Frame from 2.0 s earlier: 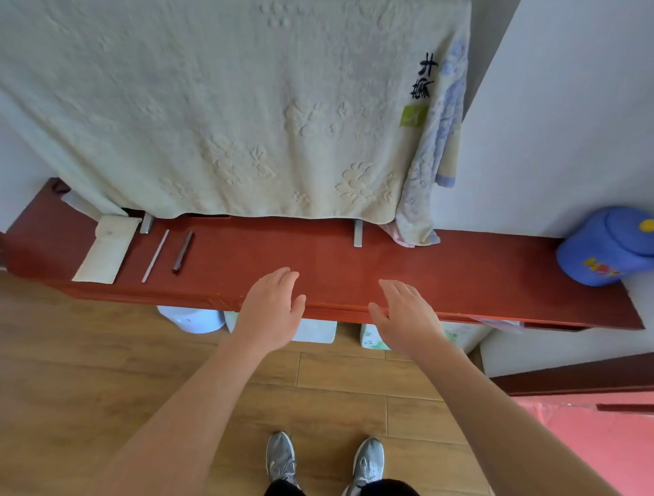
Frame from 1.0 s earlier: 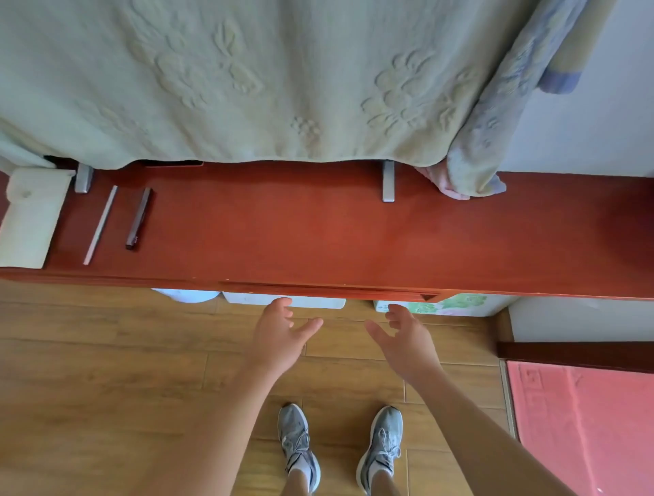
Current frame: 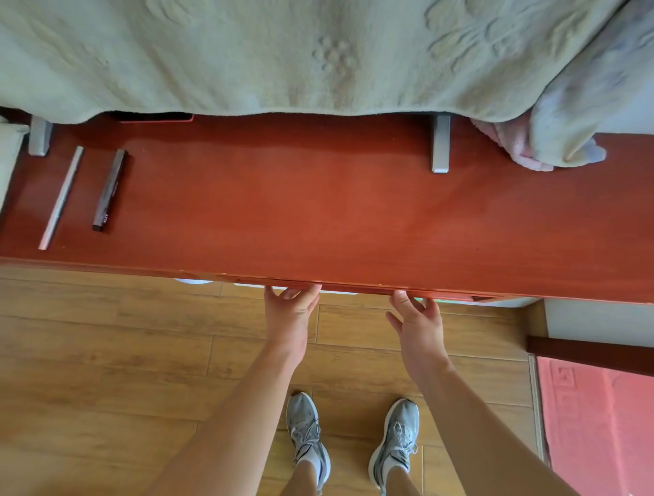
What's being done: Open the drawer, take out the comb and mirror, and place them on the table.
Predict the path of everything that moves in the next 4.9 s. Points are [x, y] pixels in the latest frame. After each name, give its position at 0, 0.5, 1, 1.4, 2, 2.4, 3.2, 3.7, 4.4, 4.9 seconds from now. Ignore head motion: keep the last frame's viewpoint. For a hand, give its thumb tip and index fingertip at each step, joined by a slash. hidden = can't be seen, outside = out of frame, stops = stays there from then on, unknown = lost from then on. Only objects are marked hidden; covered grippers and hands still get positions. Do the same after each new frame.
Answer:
red-fronted wooden drawer: [356, 289] [360, 294] [359, 324] [359, 356] [357, 379] [351, 379] stops
cream comb: hidden hidden [309, 284] [309, 284] [309, 284] [309, 284] [309, 284] [309, 284] [314, 310] [316, 311]
left hand: [322, 285]/[281, 275] [324, 296]/[276, 286] [321, 338]/[279, 320] [316, 394]/[262, 367] [312, 430]/[257, 403] [314, 459]/[262, 426] [308, 407]/[298, 379] [321, 324]/[299, 296] [315, 330]/[299, 293] [303, 333]/[302, 300]
right hand: [394, 292]/[402, 291] [392, 301]/[404, 301] [392, 345]/[408, 340] [389, 397]/[402, 391] [390, 440]/[402, 433] [394, 475]/[431, 447] [423, 428]/[437, 401] [399, 343]/[415, 326] [404, 347]/[414, 330] [407, 347]/[417, 336]

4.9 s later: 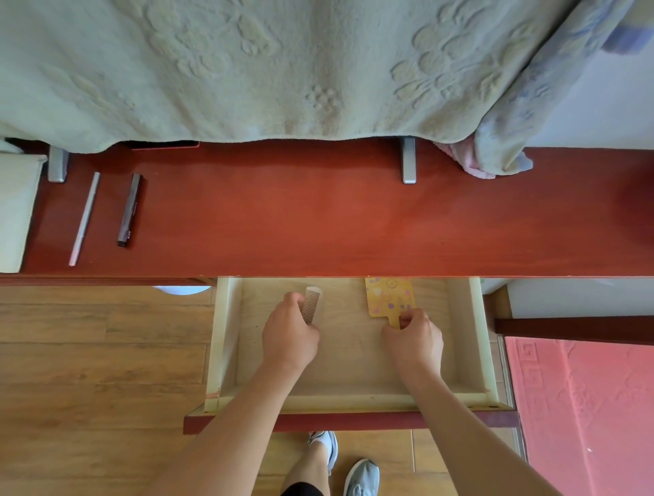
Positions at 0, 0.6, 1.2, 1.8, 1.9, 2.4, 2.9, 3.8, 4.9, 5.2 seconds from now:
cream comb: [311, 307] [314, 314] [319, 337] [313, 256] [312, 246] [321, 229] [324, 227] stops
yellow hand mirror: [390, 302] [388, 307] [410, 326] [391, 238] [385, 227] [375, 209] stops
left hand: [305, 324]/[301, 296] [307, 331]/[304, 307] [310, 363]/[303, 335] [307, 262]/[307, 244] [307, 249]/[306, 231] [314, 225]/[309, 207] [320, 222]/[309, 202] [328, 231]/[316, 199] [354, 429]/[333, 370] [329, 438]/[318, 403]
right hand: [392, 328]/[400, 318] [398, 341]/[401, 325] [423, 377]/[425, 352] [399, 278]/[401, 264] [394, 264]/[397, 251] [383, 243]/[386, 238] [376, 239]/[381, 234] [372, 236]/[380, 228] [391, 413]/[406, 360] [400, 433]/[411, 389]

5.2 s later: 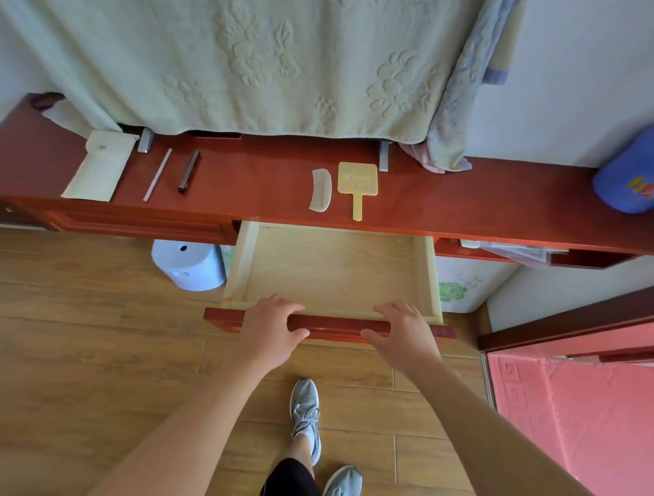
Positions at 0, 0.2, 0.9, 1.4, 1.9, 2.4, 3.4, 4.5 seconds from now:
red-fronted wooden drawer: [333, 288] [333, 289] [335, 265] [337, 254] [336, 249] [337, 238] [351, 245] [351, 245]
left hand: [311, 326]/[305, 304] [302, 323]/[302, 311] [309, 274]/[306, 264] [309, 254]/[295, 211] [309, 246]/[296, 216] [306, 227]/[293, 218] [313, 239]/[297, 215] [317, 248]/[297, 219]
right hand: [363, 325]/[374, 303] [372, 330]/[374, 315] [374, 280]/[376, 272] [374, 259]/[382, 222] [374, 249]/[383, 224] [377, 235]/[384, 220] [373, 243]/[382, 219] [484, 257]/[478, 229]

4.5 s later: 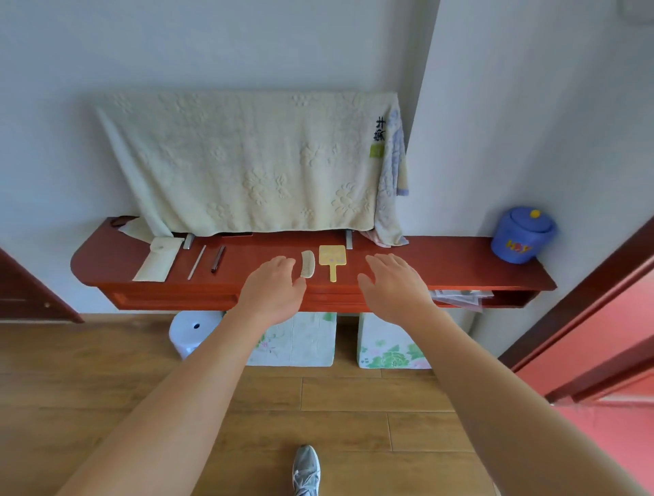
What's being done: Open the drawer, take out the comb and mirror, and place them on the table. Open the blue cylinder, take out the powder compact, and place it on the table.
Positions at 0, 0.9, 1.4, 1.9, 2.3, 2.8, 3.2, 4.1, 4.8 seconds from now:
left hand: [301, 275]/[292, 267] [324, 252]/[325, 239] [411, 248]/[413, 230] [451, 215]/[452, 205] [485, 208]/[488, 200] [518, 194]/[515, 189] [531, 202]/[533, 193] [539, 215]/[538, 215] [535, 210]/[533, 215]
right hand: [365, 271]/[370, 264] [405, 277]/[417, 278] [494, 277]/[501, 273] [521, 242]/[529, 248] [551, 232]/[557, 238] [576, 215]/[583, 218] [567, 217]/[576, 217] [531, 225]/[552, 221] [531, 228]/[558, 219]

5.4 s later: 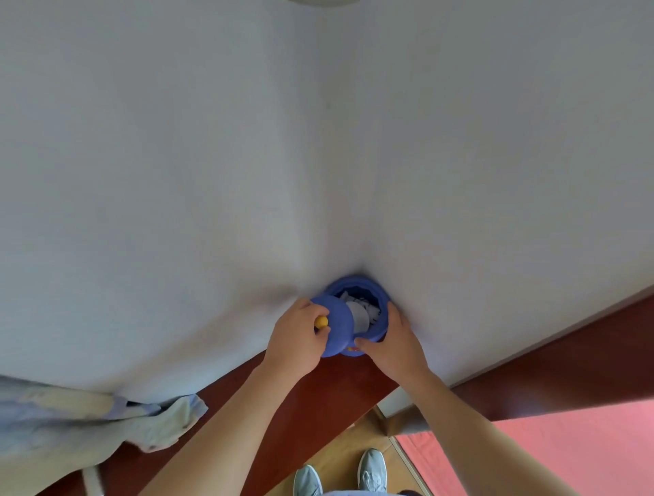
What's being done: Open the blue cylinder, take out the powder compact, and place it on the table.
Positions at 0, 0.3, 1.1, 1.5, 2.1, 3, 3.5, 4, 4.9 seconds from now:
blue lid with yellow knob: [325, 325] [305, 348] [306, 362] stops
left hand: [322, 323]/[324, 315] [302, 349]/[303, 346] [301, 358]/[303, 356] [306, 354]/[311, 351] [308, 357]/[310, 344] [355, 305]/[357, 287] [360, 311]/[363, 303] [352, 313]/[359, 310] [351, 305]/[362, 303]

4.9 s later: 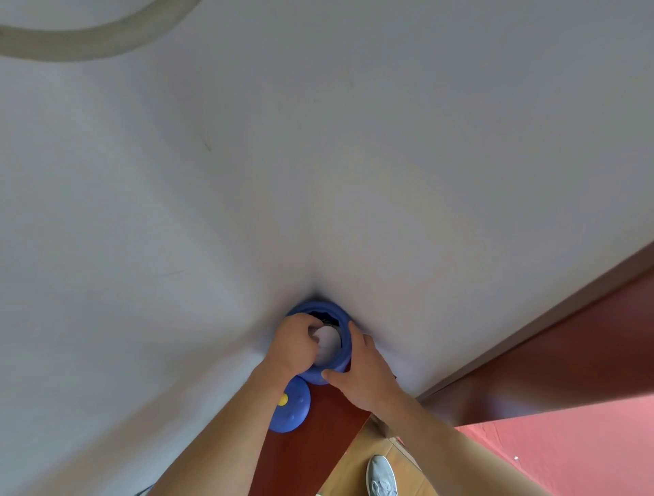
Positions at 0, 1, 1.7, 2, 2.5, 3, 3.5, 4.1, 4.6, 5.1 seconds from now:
round white powder compact: [324, 345] [283, 372] [232, 456] [234, 463] [233, 464] [233, 465] [230, 469] [229, 475] stops
left hand: [311, 335]/[322, 328] [264, 361]/[273, 343] [220, 447]/[223, 426] [222, 454]/[222, 434] [222, 454]/[222, 437] [226, 458]/[225, 441] [225, 458]/[227, 441] [226, 443]/[223, 424] [280, 395]/[272, 377] [283, 398]/[282, 395]

